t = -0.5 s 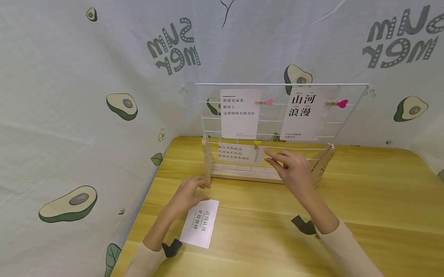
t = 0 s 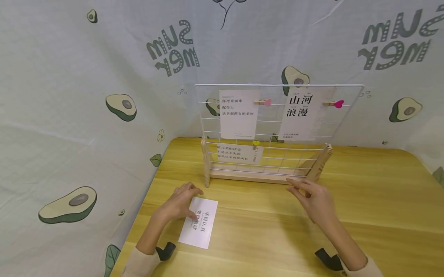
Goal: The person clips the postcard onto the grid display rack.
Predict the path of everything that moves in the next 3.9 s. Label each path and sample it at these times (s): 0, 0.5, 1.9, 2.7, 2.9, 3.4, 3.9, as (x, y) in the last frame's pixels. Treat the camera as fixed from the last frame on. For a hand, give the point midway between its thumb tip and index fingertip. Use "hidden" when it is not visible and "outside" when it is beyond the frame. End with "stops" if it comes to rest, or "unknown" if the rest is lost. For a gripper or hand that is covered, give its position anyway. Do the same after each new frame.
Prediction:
white postcard with two lines of Chinese text: (198, 222) (198, 223) (206, 223) (212, 223) (214, 223) (216, 222) (222, 219)
small wooden clip: hidden hidden (305, 211) (306, 206) (306, 206) (307, 199) (294, 196)
left hand: (208, 209) (206, 213) (215, 207) (208, 234) (208, 234) (209, 224) (211, 215)
right hand: (297, 187) (318, 211) (311, 213) (309, 207) (311, 207) (312, 203) (308, 201)

